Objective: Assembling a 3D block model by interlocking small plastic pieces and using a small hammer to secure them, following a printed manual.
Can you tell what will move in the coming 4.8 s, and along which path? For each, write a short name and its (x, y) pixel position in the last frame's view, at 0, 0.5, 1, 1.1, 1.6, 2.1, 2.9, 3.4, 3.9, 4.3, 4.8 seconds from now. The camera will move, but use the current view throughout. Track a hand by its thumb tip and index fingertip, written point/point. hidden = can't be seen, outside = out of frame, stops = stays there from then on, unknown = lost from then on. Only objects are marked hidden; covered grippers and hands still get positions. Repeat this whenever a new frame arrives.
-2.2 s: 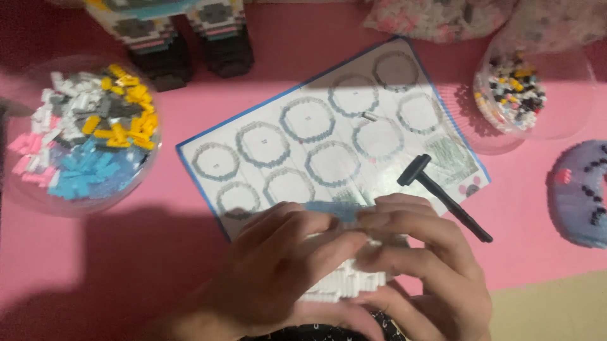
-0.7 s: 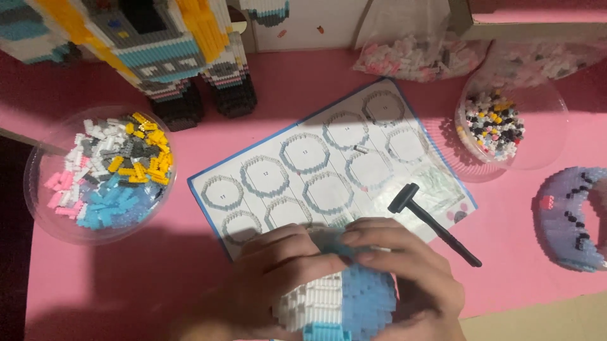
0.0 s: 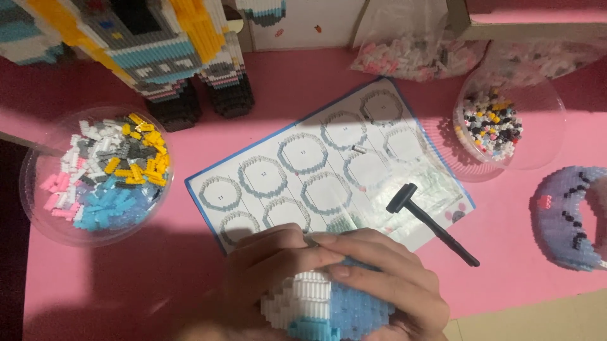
blue and white bowl-shaped block model: (327, 298) (329, 289) (323, 277) (323, 276) (326, 272) (325, 277) (328, 264) (320, 268) (318, 270) (319, 269) (331, 274)
small black hammer: (433, 225) (433, 225) (433, 225) (433, 225) (433, 225) (433, 225) (456, 245) (420, 261) (481, 288) (455, 286) (422, 210)
left hand: (303, 335)/(335, 257) (345, 319)/(336, 246) (333, 232)/(317, 202) (350, 262)/(313, 189) (366, 306)/(318, 197) (366, 302)/(319, 198) (325, 326)/(319, 213) (322, 325)/(316, 214) (322, 326)/(313, 212) (325, 322)/(315, 212) (347, 242)/(336, 196)
right hand: outside/(330, 268) (362, 305)/(337, 245) (359, 223)/(356, 241) (372, 212)/(362, 226) (353, 173)/(360, 200) (349, 175)/(359, 195) (478, 268)/(485, 261) (455, 298)/(446, 289) (475, 337)/(456, 308) (453, 302)/(447, 299) (429, 231)/(433, 218)

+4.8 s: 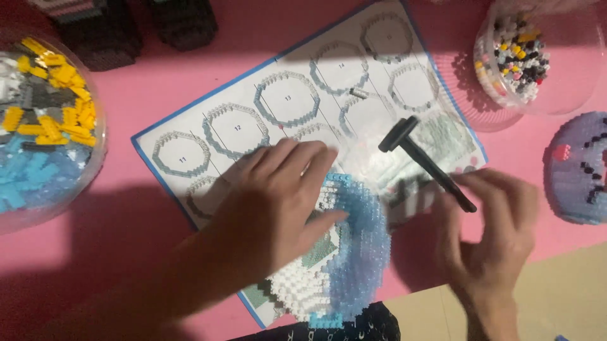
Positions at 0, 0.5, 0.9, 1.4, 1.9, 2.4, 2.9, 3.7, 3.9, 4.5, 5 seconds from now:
blue and white bowl-shaped block model: (327, 251) (378, 264) (367, 286) (373, 305) (357, 317) (366, 335) (359, 338) (339, 333) (341, 336) (340, 335) (349, 330)
left hand: (345, 210)/(331, 154) (364, 302)/(370, 262) (345, 314)/(357, 304) (340, 336)/(355, 296) outside/(339, 264) outside/(348, 273) outside/(348, 270) (335, 332)/(355, 281) outside/(362, 285) (320, 336)/(342, 284) (344, 298)/(362, 283)
right hand: (442, 192)/(448, 177) (408, 307)/(382, 236) (450, 327)/(391, 266) (431, 331)/(379, 271) outside/(368, 285) outside/(363, 308) outside/(359, 300) outside/(352, 310) outside/(354, 308) outside/(350, 292) outside/(363, 294)

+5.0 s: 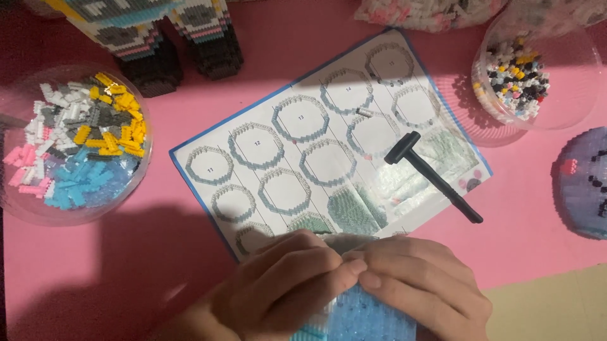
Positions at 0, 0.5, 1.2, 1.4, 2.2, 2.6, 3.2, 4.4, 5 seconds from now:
blue and white bowl-shaped block model: (346, 303) (347, 304) (344, 262) (340, 248) (337, 243) (338, 245) (344, 245) (345, 235) (341, 236)
left hand: (343, 276)/(357, 263) (341, 299)/(357, 268) (350, 217)/(346, 189) (344, 219)/(330, 174) (372, 278)/(317, 172) (365, 285)/(315, 172) (299, 271)/(270, 215) (315, 291)/(273, 245) (327, 270)/(296, 198)
right hand: (390, 320)/(361, 278) (366, 297)/(360, 281) (369, 227)/(357, 212) (368, 197)/(360, 198) (323, 132)/(345, 140) (342, 130)/(350, 140) (346, 324)/(355, 289) (352, 285)/(350, 273) (373, 273)/(396, 204)

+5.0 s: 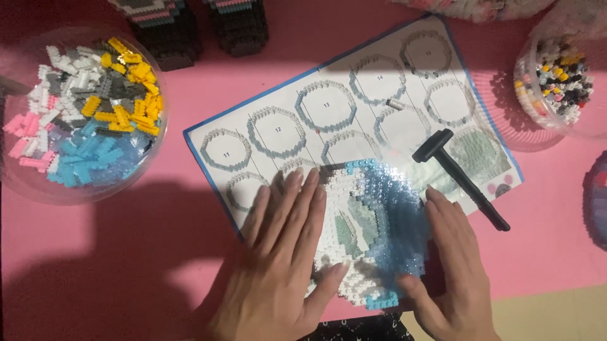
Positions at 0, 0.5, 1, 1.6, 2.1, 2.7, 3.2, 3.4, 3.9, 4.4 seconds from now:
left hand: (351, 269)/(323, 189) (373, 314)/(323, 186) (366, 315)/(324, 191) (381, 306)/(313, 204) (396, 307)/(315, 199) (383, 306)/(317, 199) (391, 303)/(315, 203) (391, 301)/(314, 202) (389, 287)/(307, 201) (383, 291)/(308, 198)
right hand: (400, 275)/(428, 204) (484, 247)/(482, 223) (340, 317)/(327, 218) (412, 313)/(373, 232) (382, 277)/(377, 210) (377, 266)/(359, 193) (413, 295)/(399, 225) (386, 298)/(389, 237) (375, 305)/(386, 243) (380, 252)/(381, 210)

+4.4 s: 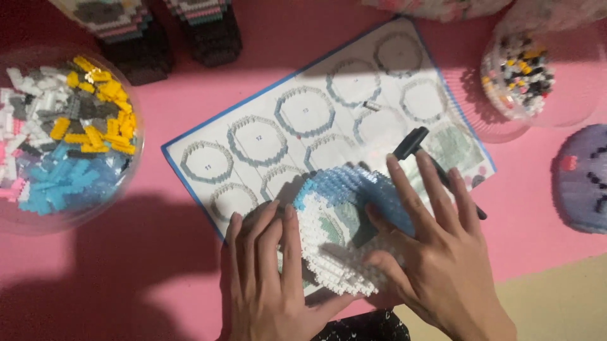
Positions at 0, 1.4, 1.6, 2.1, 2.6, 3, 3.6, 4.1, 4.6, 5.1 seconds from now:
blue and white bowl-shaped block model: (355, 229) (333, 186) (322, 177) (334, 183) (344, 180) (338, 214) (335, 210) (335, 221) (323, 220) (323, 220)
left hand: (371, 293)/(291, 210) (328, 245)/(235, 163) (304, 241)/(232, 149) (340, 257)/(277, 123) (392, 206)/(332, 112) (355, 223)/(315, 150) (406, 226)/(361, 136) (341, 231)/(301, 186) (61, 147)/(19, 155) outside/(18, 161)
right hand: (364, 258)/(364, 214) (445, 161)/(424, 130) (463, 146)/(439, 123) (413, 161)/(417, 130) (349, 193)/(367, 109) (405, 171)/(397, 142) (391, 127)/(389, 126) (156, 123)/(150, 58) (393, 159)/(390, 155) (418, 149)/(413, 152)

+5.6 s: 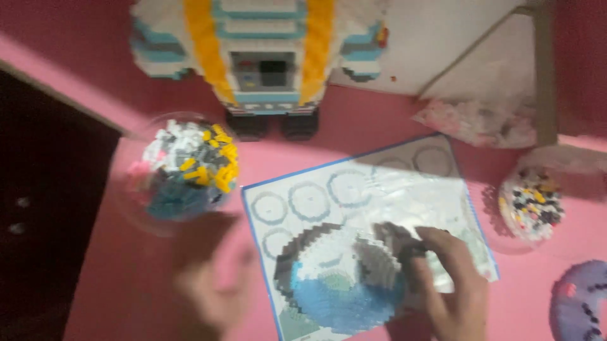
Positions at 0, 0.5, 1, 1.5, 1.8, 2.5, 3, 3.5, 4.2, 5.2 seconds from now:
blue and white bowl-shaped block model: (346, 279) (339, 277) (347, 277) (370, 282) (371, 283) (369, 295) (368, 298) (377, 304) (371, 298) (368, 288)
left hand: (242, 245)/(218, 207) (376, 301)/(329, 217) (341, 240)/(338, 228) (385, 313)/(370, 249) (382, 314)/(372, 254) outside/(374, 271) outside/(374, 271) outside/(381, 274) outside/(371, 269) outside/(361, 258)
right hand: (417, 259)/(417, 234) (333, 278)/(357, 215) (378, 247)/(374, 234) (408, 308)/(415, 277) (404, 317)/(405, 301) outside/(392, 302) (389, 340)/(391, 299) outside/(385, 295) (407, 312)/(417, 286) (407, 321)/(409, 290)

